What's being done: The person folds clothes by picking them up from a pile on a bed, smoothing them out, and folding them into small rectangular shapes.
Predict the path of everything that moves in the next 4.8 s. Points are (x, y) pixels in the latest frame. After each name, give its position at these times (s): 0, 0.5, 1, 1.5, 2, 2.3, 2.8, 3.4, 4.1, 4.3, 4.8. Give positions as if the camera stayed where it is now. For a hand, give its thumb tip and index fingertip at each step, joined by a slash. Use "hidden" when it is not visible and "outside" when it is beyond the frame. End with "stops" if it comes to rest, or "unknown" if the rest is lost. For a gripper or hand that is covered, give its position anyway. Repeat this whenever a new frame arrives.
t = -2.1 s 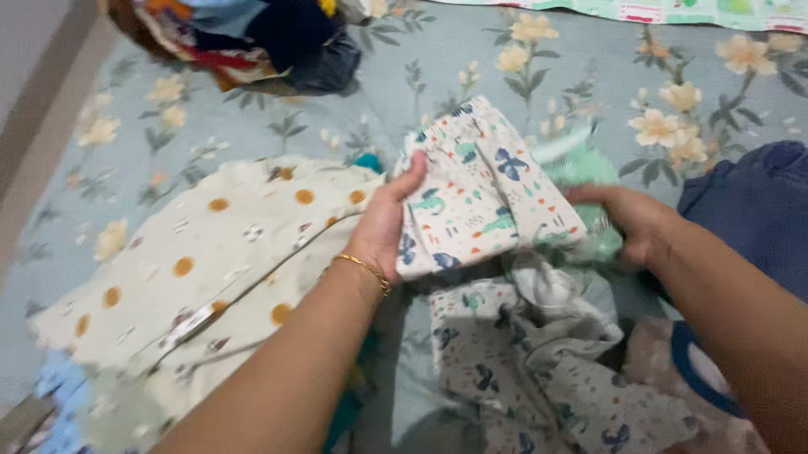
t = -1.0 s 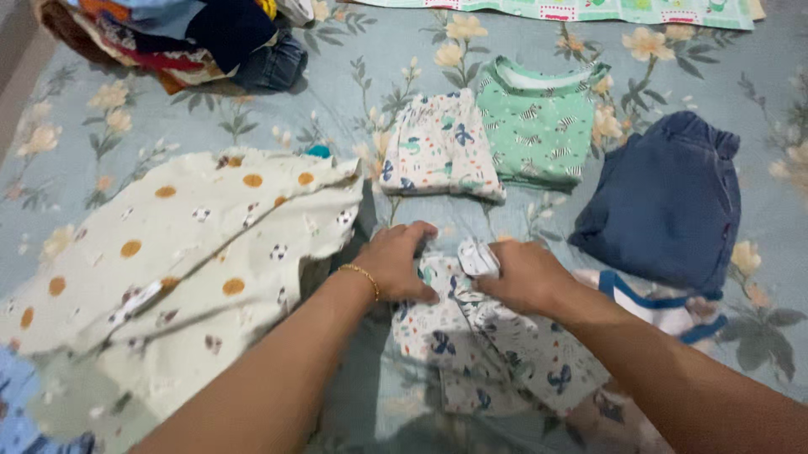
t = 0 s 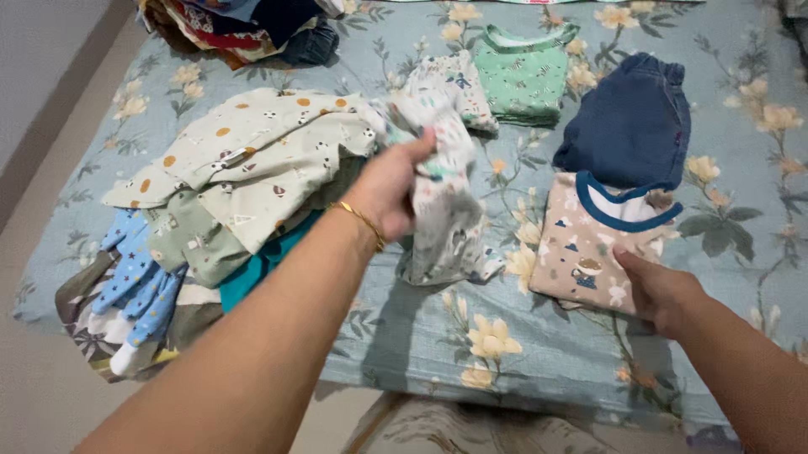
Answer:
white bird-print shirt: (439, 189) (467, 192) (501, 165) (488, 176) (497, 110) (538, 105) (488, 31) (508, 220) stops
beige bunny-print shirt with blue collar: (601, 245) (687, 79) (644, 118) stops
left hand: (431, 131)/(461, 147) (474, 134)/(495, 142) (497, 72)/(502, 80) (482, 48)/(462, 60) (406, 79)/outside outside (336, 78)/(357, 51) (393, 303)/(422, 292) (389, 289)/(404, 279) (397, 262)/(402, 249) (404, 248)/(403, 221)
right hand: (615, 245)/(624, 266) (715, 98)/(673, 82) (602, 87)/(609, 69) (505, 136)/(512, 91) (626, 62)/(632, 31) (690, 24)/(656, 47) (697, 50)/(683, 33) (621, 328)/(629, 326) (605, 325)/(596, 314) (610, 296)/(602, 289) (607, 285)/(624, 278)

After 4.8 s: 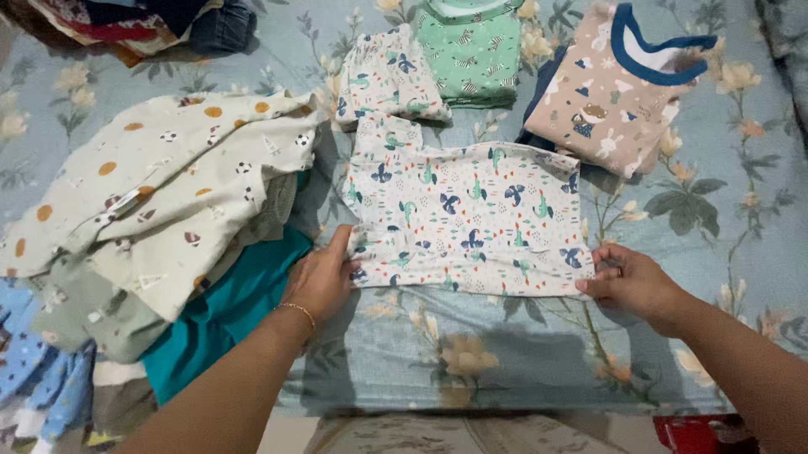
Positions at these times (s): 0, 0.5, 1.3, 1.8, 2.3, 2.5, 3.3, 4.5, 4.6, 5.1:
white bird-print shirt: (467, 217) (458, 216) (459, 239) (468, 240) (424, 243) (394, 237) (367, 114) (388, 73) stops
left hand: (354, 265)/(350, 233) (369, 171)/(345, 134) (339, 234)/(371, 221) (374, 228)/(375, 211) (376, 161)/(400, 193) (376, 199)/(388, 210) (324, 105)/(374, 96) (370, 116)/(344, 102) (368, 117)/(344, 106) (371, 92)/(326, 99)
right hand: (577, 282)/(593, 272) (518, 188)/(512, 174) (546, 222)/(538, 201) (584, 211)/(602, 213) (445, 207)/(452, 203) (407, 213)/(402, 207) (374, 109)/(374, 114) (418, 92)/(437, 102) (422, 91)/(434, 100) (476, 55)/(523, 47)

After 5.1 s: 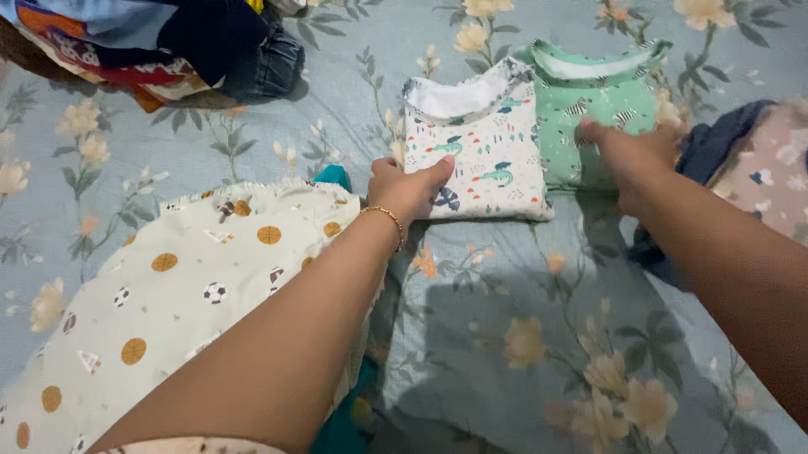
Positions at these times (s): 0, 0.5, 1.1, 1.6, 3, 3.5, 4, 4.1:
green zebra-print shirt: (597, 116) (609, 100) (485, 140) (584, 89) (610, 131) stops
white bird-print shirt: (475, 145) (466, 152) (448, 221) hidden hidden hidden hidden hidden
cream sports-print shirt: (164, 315) (164, 315) (164, 315) (164, 315) (530, 300) (632, 375) (454, 370) (454, 370)
cream sports-print shorts: (246, 202) (246, 202) (246, 202) (246, 202) (246, 202) (141, 242) (225, 212) (311, 241)
left hand: (448, 166)/(386, 160) (454, 167)/(436, 180) (427, 119)/(457, 144) (543, 101)/(525, 85) (500, 444)/(488, 297) (400, 347)/(345, 240) (383, 429)/(381, 412) outside
right hand: (588, 128)/(653, 122) (604, 111)/(605, 107) (486, 161)/(508, 157) (653, 49)/(594, 73) (729, 386)/(635, 362) outside (504, 381)/(474, 350) (457, 414)/(398, 409)

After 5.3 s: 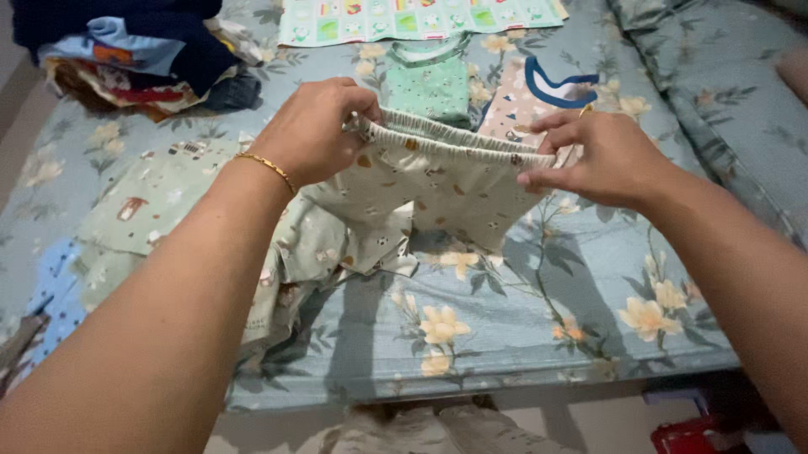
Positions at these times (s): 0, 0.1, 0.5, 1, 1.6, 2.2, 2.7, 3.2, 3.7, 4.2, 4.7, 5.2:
cream sports-print shirt: (379, 246) (379, 246) (379, 246) (379, 246) (379, 246) (379, 246) (379, 246) (379, 246) (394, 206) (437, 192) (438, 174) (447, 202)
cream sports-print shorts: (448, 183) (458, 178) (516, 183) (517, 210) (508, 177) (469, 256) (452, 228) (454, 236) (504, 217) (520, 196) stops
left hand: (364, 145)/(373, 118) (376, 147)/(362, 124) (417, 145)/(405, 70) (451, 186)/(470, 159) (446, 149)/(442, 115) (439, 319)/(451, 300) (435, 270)/(422, 279) (422, 261)/(410, 266) (386, 225)/(372, 219) (372, 101)/(365, 120) (370, 96)/(361, 64) (315, 161)/(303, 136)
right hand: (522, 185)/(543, 171) (530, 167)/(543, 164) (572, 74)/(553, 37) (547, 158)/(531, 153) (515, 118)/(504, 105) (531, 296)/(516, 294) (487, 222)/(479, 210) (466, 224)/(476, 235) (543, 212)/(570, 196) (474, 119)/(468, 128) (404, 179)/(435, 164) (443, 193)/(462, 168)

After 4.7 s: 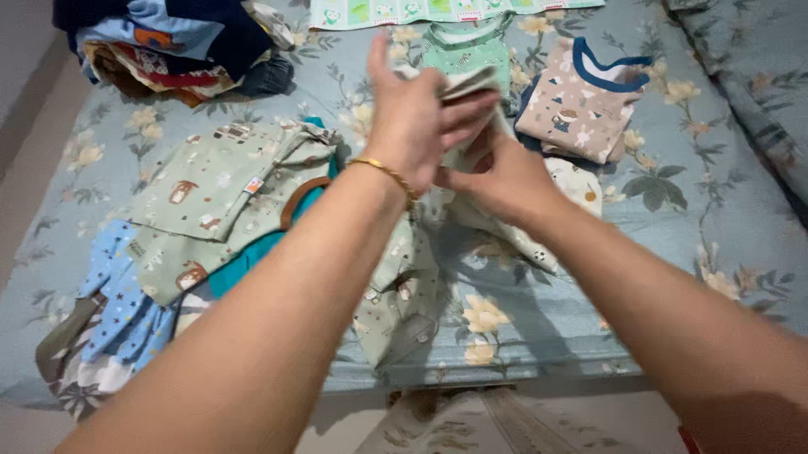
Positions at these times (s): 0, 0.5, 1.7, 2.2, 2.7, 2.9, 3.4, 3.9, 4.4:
cream sports-print shirt: (486, 164) (490, 192) (488, 218) (469, 83) (475, 242) (471, 240) (467, 221) (468, 229) (465, 240)
left hand: (425, 83)/(414, 49) (358, 151)/(344, 125) (370, 258)/(381, 250) (269, 57)/(279, 53) (353, 312)/(384, 300) (356, 304)/(372, 295) (365, 258)/(364, 268) (361, 222)/(349, 220) (392, 176)/(374, 173)
right hand: (453, 169)/(481, 153) (494, 183)/(512, 158) (612, 259)/(607, 251) (657, 40)/(646, 31) (589, 304)/(578, 301) (595, 298)/(584, 290) (578, 257)/(583, 239) (569, 219)/(572, 218) (509, 199)/(511, 189)

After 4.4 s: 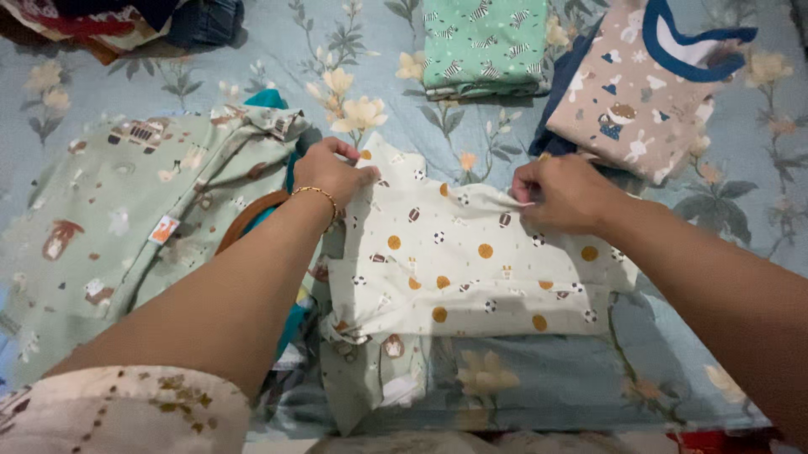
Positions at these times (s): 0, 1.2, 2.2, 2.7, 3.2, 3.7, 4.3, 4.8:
cream sports-print shirt: (470, 255) (472, 254) (470, 247) (472, 244) (476, 275) (473, 275) (400, 273) (411, 267)
left hand: (378, 175)/(353, 168) (369, 174)/(359, 155) (362, 159)/(354, 154) (336, 173)/(350, 162) (334, 270)/(357, 273) (359, 277)/(382, 261) (375, 242)/(391, 239) (359, 226)/(339, 227)
right hand: (533, 220)/(537, 204) (607, 197)/(596, 204) (547, 183)/(547, 173) (583, 180)/(591, 153) (633, 263)/(614, 256) (567, 272)/(597, 267) (371, 295)/(374, 274) (405, 265)/(412, 258)

